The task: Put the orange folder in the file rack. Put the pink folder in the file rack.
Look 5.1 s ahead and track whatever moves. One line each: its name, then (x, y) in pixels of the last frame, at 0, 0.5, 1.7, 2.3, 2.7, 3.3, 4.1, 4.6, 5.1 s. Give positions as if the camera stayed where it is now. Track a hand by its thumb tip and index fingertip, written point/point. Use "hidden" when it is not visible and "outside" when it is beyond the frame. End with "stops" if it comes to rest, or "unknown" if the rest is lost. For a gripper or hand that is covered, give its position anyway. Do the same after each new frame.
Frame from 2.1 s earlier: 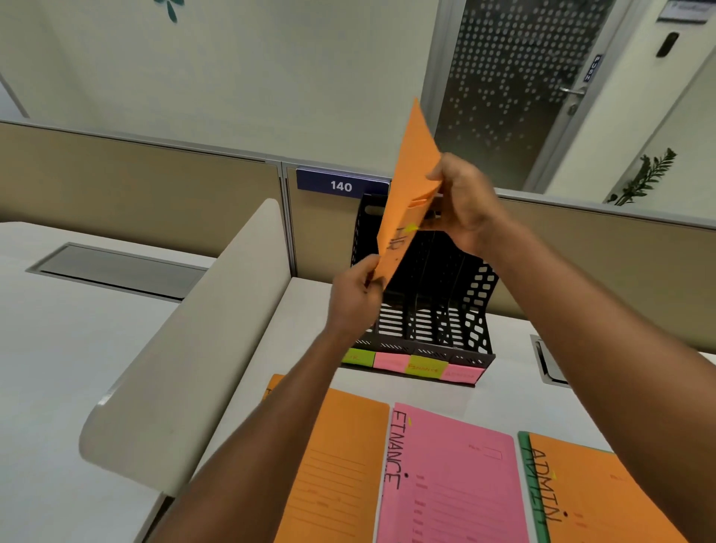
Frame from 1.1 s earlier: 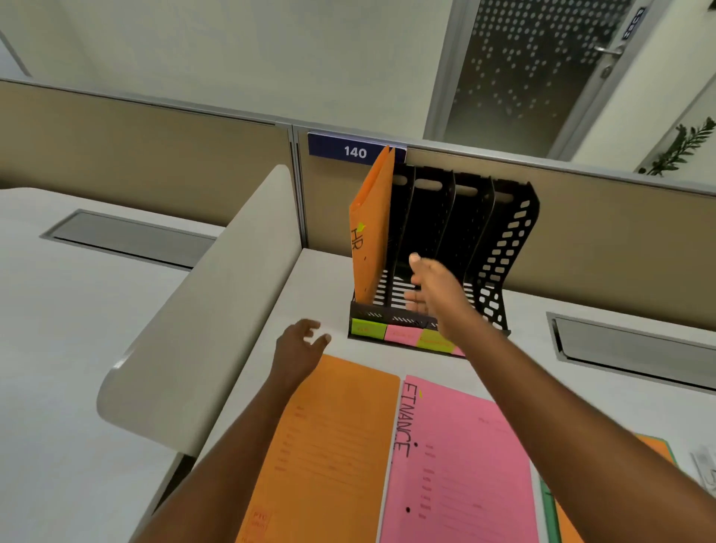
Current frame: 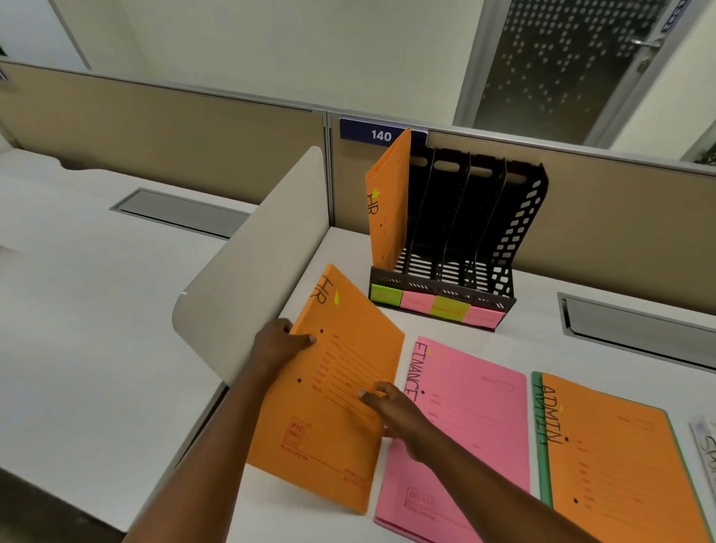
orange HR folder: (330, 386) (375, 225) (405, 198) (405, 205) stops
pink FINANCE folder: (461, 437) (461, 437) (461, 437) (461, 437) (454, 443) (478, 450) (501, 218) (517, 174) (481, 208)
left hand: (316, 335)/(297, 340) (361, 231)/(361, 218) (397, 237)/(395, 224) (403, 326)/(393, 318) (413, 449)/(393, 438) (451, 438)/(432, 430) (484, 271)/(487, 251) (477, 245)/(484, 226) (455, 264)/(452, 256)
right hand: (357, 385)/(374, 380) (406, 210)/(393, 224) (417, 139)/(410, 169) (465, 253)/(460, 262) (490, 485)/(497, 463) (519, 506)/(517, 477) (550, 148)/(498, 185) (555, 98)/(508, 146) (479, 175)/(472, 204)

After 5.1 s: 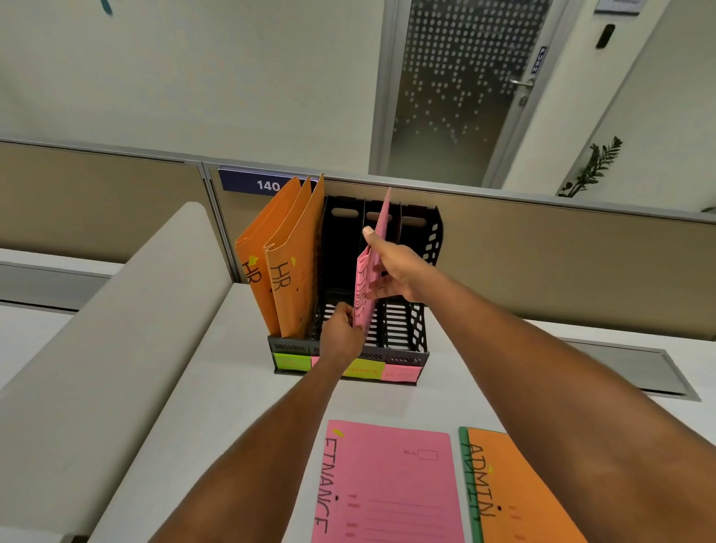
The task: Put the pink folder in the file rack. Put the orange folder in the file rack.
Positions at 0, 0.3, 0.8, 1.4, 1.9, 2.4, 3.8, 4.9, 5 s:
pink FINANCE folder: (370, 269) (356, 279) stops
pink FINANCE folder: (389, 485) (389, 485) (384, 532) (389, 524) (367, 353) (378, 236) (364, 269) stops
orange ADMIN folder: (512, 493) (512, 493) (512, 493) (512, 493) (512, 493) (512, 493) (533, 540) outside outside
green ADMIN folder: (470, 485) (470, 485) (470, 485) (470, 485) (470, 485) (470, 485) (470, 485) outside (441, 521)
left hand: (360, 325)/(356, 316) (351, 355)/(337, 343) outside/(313, 531) outside/(375, 541) (387, 416)/(398, 385) (377, 301)/(382, 263) outside outside outside
right hand: (364, 233)/(367, 259) (385, 270)/(386, 284) outside/(415, 540) outside (410, 329)/(381, 338) (418, 143)/(384, 197) outside outside outside

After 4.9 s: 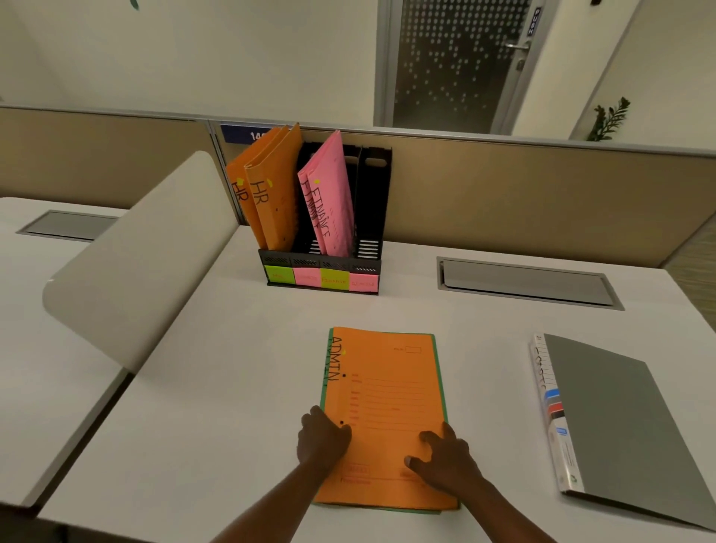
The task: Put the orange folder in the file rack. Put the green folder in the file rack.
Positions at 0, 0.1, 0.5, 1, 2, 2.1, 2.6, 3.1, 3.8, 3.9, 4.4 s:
orange ADMIN folder: (384, 414) (386, 411) (360, 318) (339, 163) (354, 187) stops
green ADMIN folder: (384, 419) (385, 380) (385, 380) (385, 380) (385, 380) (385, 380) (386, 416) (388, 416) (362, 332) (356, 300) (365, 173)
left hand: (346, 422)/(327, 418) (355, 408)/(340, 408) (347, 306)/(355, 306) (345, 213)/(352, 199) (350, 260)/(344, 254) (345, 283)/(339, 277) (336, 408)/(323, 391) (339, 403)/(337, 405) (351, 321)/(360, 302) (348, 301)/(356, 279) (354, 215)/(361, 185)
right hand: (403, 456)/(424, 433) (405, 448)/(425, 430) (379, 312)/(391, 320) (362, 103)/(348, 137) (370, 186)/(377, 198) (374, 217)/(383, 226) (388, 414)/(407, 397) (402, 450)/(420, 419) (379, 294)/(374, 310) (375, 254)/(369, 274) (374, 95)/(359, 125)

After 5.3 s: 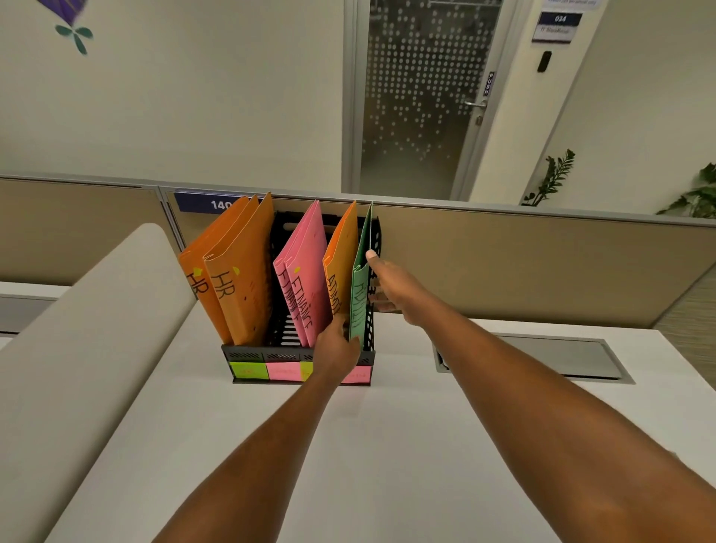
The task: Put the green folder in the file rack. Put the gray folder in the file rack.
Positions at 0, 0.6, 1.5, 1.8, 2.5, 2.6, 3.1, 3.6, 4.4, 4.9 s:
gray SPORTS folder: hidden outside outside outside outside outside (416, 523) (241, 473) (213, 282) (254, 247)
left hand: (354, 339)/(354, 320) (394, 537)/(385, 487) outside/(384, 519) outside/(379, 536) outside outside (427, 522)/(395, 505) (274, 498)/(228, 476) (232, 322)/(213, 298) (271, 286)/(264, 251)
right hand: (368, 251)/(362, 269) (525, 489)/(545, 464) outside/(497, 534) outside outside outside/(484, 534) (430, 408)/(423, 416) (275, 298)/(276, 349) (232, 137)/(256, 185) (262, 144)/(275, 161)

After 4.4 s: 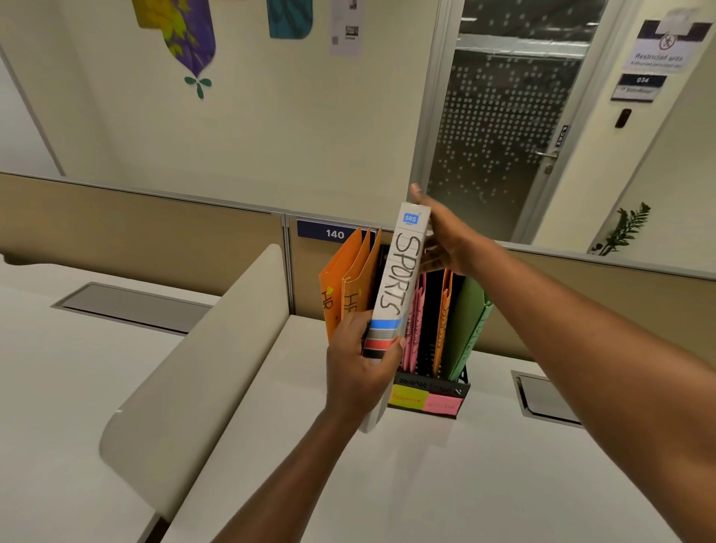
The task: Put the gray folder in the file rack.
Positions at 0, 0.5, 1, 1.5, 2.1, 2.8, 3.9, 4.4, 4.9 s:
gray SPORTS folder: (394, 302) (408, 278) (401, 281) (383, 277) (376, 282) (397, 290) (400, 291) (389, 306) (389, 309)
left hand: (401, 338)/(381, 316) (408, 311)/(402, 280) (401, 320)/(400, 280) (378, 325)/(369, 285) (376, 337)/(373, 291) (391, 329)/(393, 289) (397, 338)/(397, 295) (386, 357)/(374, 320) (410, 291)/(386, 257)
right hand: (410, 188)/(401, 224) (421, 193)/(421, 206) (409, 217)/(408, 193) (381, 203)/(390, 187) (367, 206)/(379, 194) (409, 234)/(414, 212) (406, 245)/(392, 219) (389, 266)/(407, 240) (389, 267)/(412, 246)

